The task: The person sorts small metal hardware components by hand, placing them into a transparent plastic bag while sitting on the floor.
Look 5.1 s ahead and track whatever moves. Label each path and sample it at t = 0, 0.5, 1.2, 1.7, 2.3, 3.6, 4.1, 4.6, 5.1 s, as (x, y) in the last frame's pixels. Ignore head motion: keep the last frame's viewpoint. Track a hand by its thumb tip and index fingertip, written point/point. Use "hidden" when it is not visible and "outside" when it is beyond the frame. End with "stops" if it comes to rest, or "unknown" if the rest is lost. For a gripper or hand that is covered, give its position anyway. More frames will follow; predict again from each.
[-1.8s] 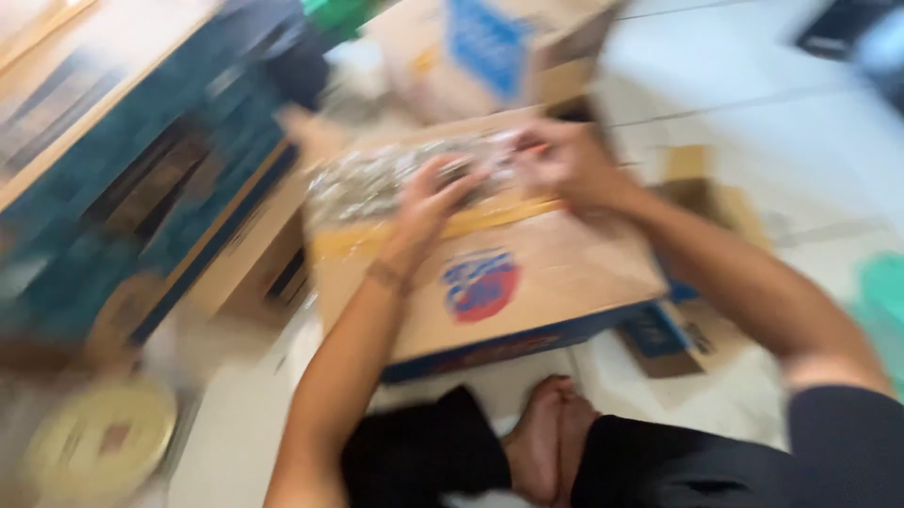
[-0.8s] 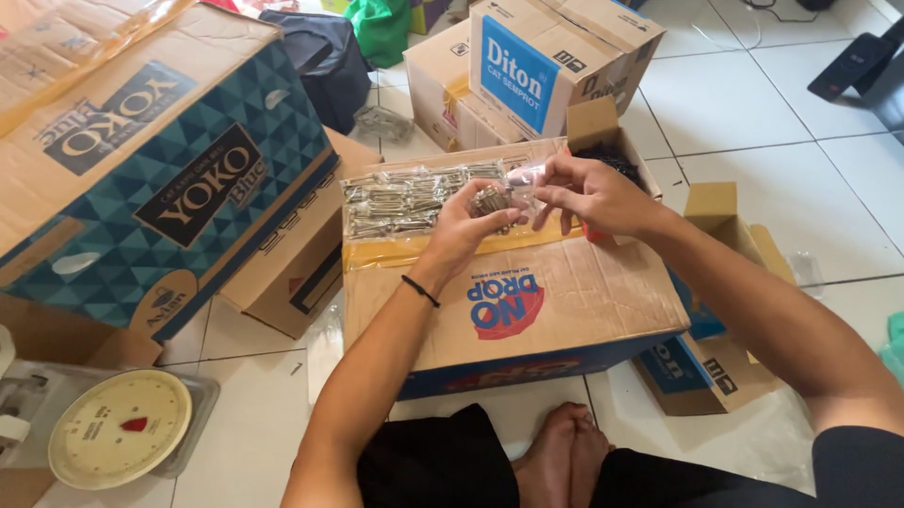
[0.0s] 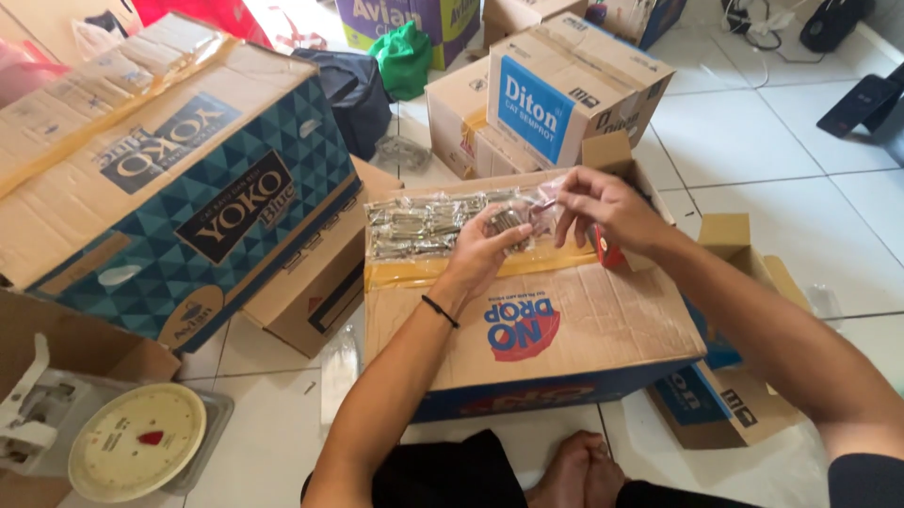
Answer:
clear plastic bag: (544, 205) (541, 198) (534, 211) (535, 208) (538, 199) (557, 212) (562, 212) (564, 215) (572, 231)
bunch of metal bolts: (507, 224) (505, 225) (509, 226) (503, 222) (514, 229) (522, 234) (526, 220) (527, 220) (538, 229)
left hand: (535, 229)/(524, 208) (528, 223)/(522, 207) (540, 240)/(527, 209) (530, 233)/(525, 209) (515, 224)/(529, 207) (529, 232)/(531, 214) (532, 228)/(525, 223) (532, 223)/(524, 223) (539, 232)/(529, 230)
right hand: (558, 197)/(557, 200) (556, 197)/(555, 203) (523, 214)/(528, 199) (521, 215)/(547, 206) (546, 205)/(547, 200) (536, 240)/(541, 244) (532, 235)/(537, 234) (534, 231)/(537, 236) (541, 240)/(543, 244)

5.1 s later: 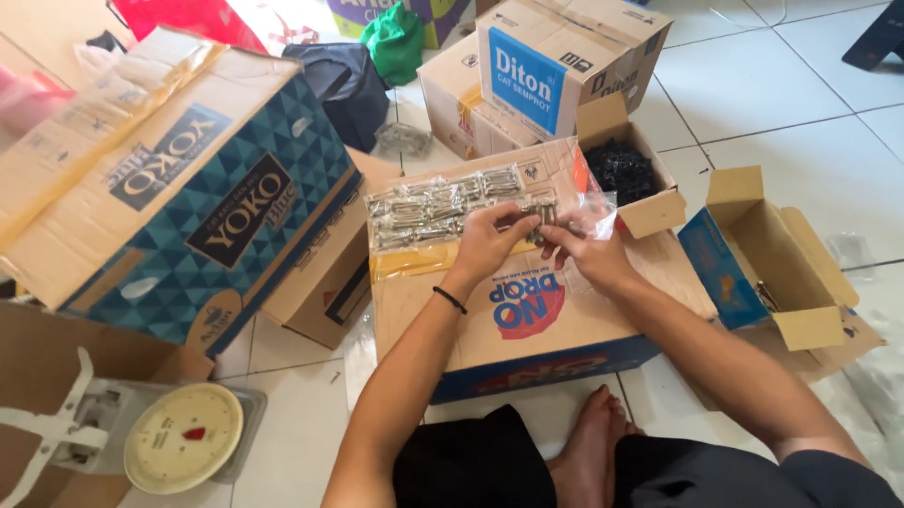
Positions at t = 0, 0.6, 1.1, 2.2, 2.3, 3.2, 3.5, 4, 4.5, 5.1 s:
clear plastic bag: (573, 216) (576, 211) (568, 213) (534, 206) (527, 206) (530, 205) (533, 202) (530, 200) (528, 203) (549, 215)
bunch of metal bolts: (538, 217) (539, 214) (532, 216) (511, 219) (506, 218) (509, 217) (509, 214) (508, 210) (507, 213) (522, 224)
single metal bolt: hidden hidden hidden hidden hidden hidden (755, 242) (777, 222) (801, 198) (629, 193)
left hand: (539, 220)/(529, 219) (544, 219)/(533, 215) (549, 225)/(541, 222) (475, 187)/(535, 196) (469, 186)/(530, 195) (467, 185)/(531, 195) (468, 182)/(530, 191) (469, 180)/(530, 189) (465, 184)/(529, 191) (480, 189)/(545, 201)
right hand: (542, 229)/(545, 232) (542, 224)/(547, 235) (531, 226)/(544, 243) (716, 303)/(732, 311) (714, 292)/(731, 301) (730, 294)/(738, 297) (762, 232)/(763, 233) (741, 255)/(746, 260) (816, 194)/(821, 195) (652, 180)/(652, 175)

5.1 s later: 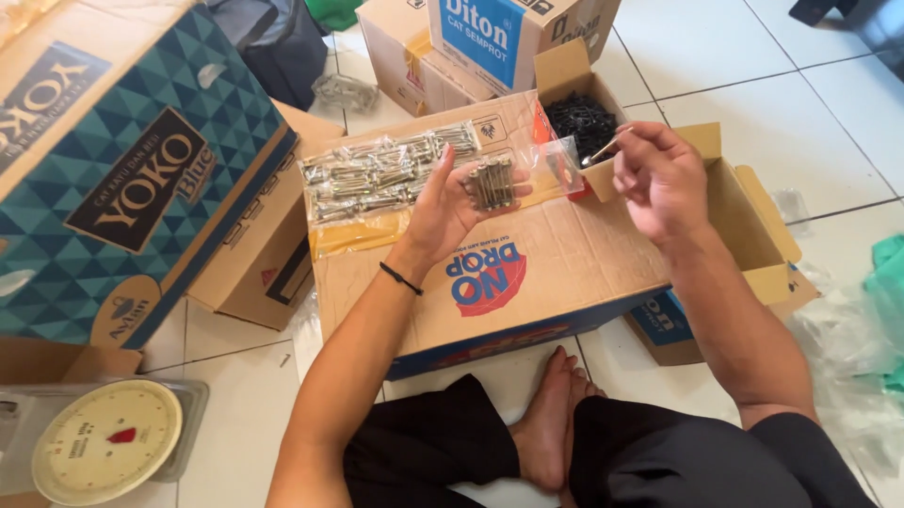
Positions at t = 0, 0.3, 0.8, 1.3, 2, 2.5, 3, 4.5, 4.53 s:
clear plastic bag: (520, 176) (521, 183) (522, 188) (527, 192) (526, 186) (522, 195) (542, 208) stops
bunch of metal bolts: (492, 186) (493, 192) (499, 193) (505, 195) (511, 210) (514, 204) (538, 218) (539, 216) (540, 211)
single metal bolt: (600, 151) (565, 173) (533, 180) hidden hidden hidden hidden hidden hidden
left hand: (445, 147)/(515, 161) (449, 153)/(517, 169) (461, 157)/(523, 170) (475, 159)/(529, 175) (520, 197)/(518, 183) (517, 183)/(516, 174) (513, 197)/(523, 184) (539, 242)/(521, 203) (536, 233)/(519, 198)
right hand: (624, 137)/(624, 131) (581, 167)/(591, 151) (586, 170)/(551, 172) (551, 223)/(541, 178) (552, 183)/(556, 171) (540, 187)/(539, 182) (558, 193)/(552, 182) (551, 220)/(565, 219) (552, 213)/(566, 214)

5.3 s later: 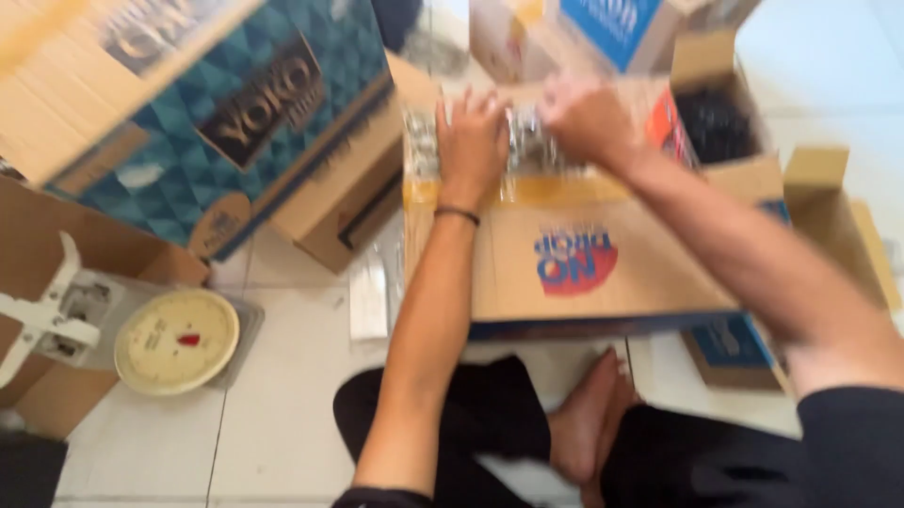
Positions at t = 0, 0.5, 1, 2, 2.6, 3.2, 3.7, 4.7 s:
clear plastic bag: (369, 296) (369, 296) (369, 296) (369, 296) (369, 296) (320, 303) (332, 277) (620, 134)
left hand: (498, 82)/(506, 57) (508, 105)/(506, 71) (508, 106)/(502, 83) (314, 140)/(317, 119) (356, 323)/(330, 288) (353, 309)/(355, 301) (354, 287)/(355, 285) (572, 114)/(587, 127)
right hand: (558, 106)/(563, 110) (550, 140)/(551, 135) (576, 121)/(572, 96) (646, 181)/(647, 156) (564, 255)/(606, 264) (575, 259)/(609, 269) (585, 247)/(624, 259) (613, 170)/(608, 163)

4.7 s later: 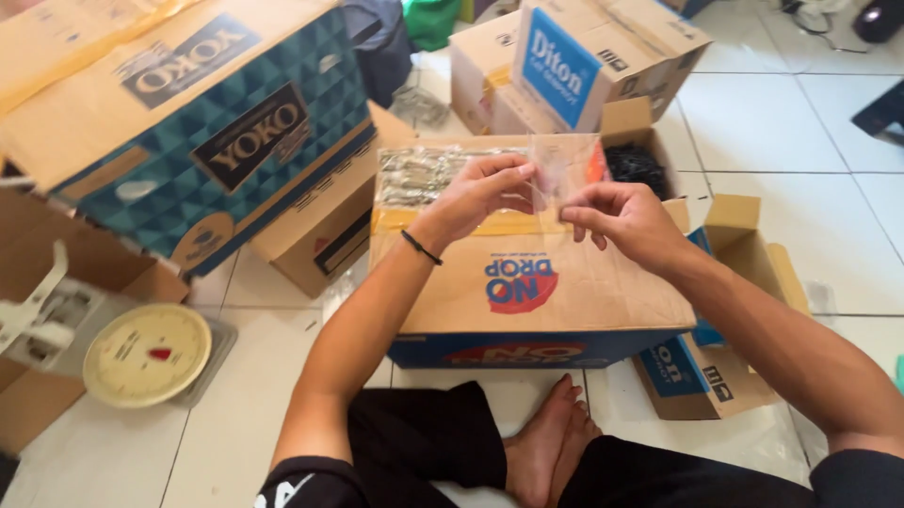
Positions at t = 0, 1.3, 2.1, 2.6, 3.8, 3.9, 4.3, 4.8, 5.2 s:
clear plastic bag: (557, 183) (605, 212) (613, 191) (595, 200) (614, 182) (612, 182) (605, 194) (606, 185) (588, 185)
left hand: (530, 167)/(544, 178) (594, 216)/(589, 212) (589, 219)/(577, 216) (591, 219)/(587, 207) (582, 200)/(582, 190) (578, 194)/(582, 189) (576, 188)/(588, 195) (573, 188)/(585, 212) (554, 169)/(558, 177)
right hand: (567, 215)/(564, 209) (634, 186)/(632, 191) (649, 189)/(636, 180) (623, 203)/(620, 197) (645, 186)/(652, 169) (643, 187)/(651, 169) (632, 244)/(600, 202) (627, 247)/(593, 193) (632, 252)/(601, 179)

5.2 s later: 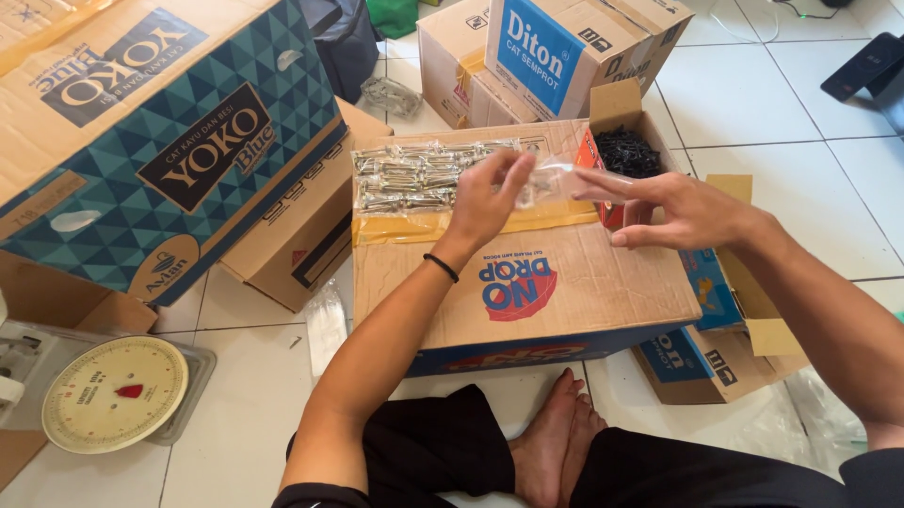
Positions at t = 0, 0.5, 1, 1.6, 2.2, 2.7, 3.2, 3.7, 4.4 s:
clear plastic bag: (565, 181) (584, 217) (562, 180) (554, 182) (556, 182) (572, 195) (572, 209) (564, 192) (573, 201)
left hand: (527, 162)/(532, 169) (554, 206)/(588, 198) (516, 193)/(536, 159) (526, 168)/(518, 184) (518, 161)/(519, 180) (573, 234)/(568, 154) (554, 217)/(571, 182) (564, 230)/(574, 181) (552, 229)/(563, 194)
right hand: (614, 244)/(576, 169) (594, 276)/(552, 231) (637, 235)/(572, 200) (618, 211)/(581, 168) (613, 199)/(592, 180) (583, 244)/(556, 204) (587, 227)/(576, 214) (574, 207)/(584, 213) (768, 165)/(759, 177)

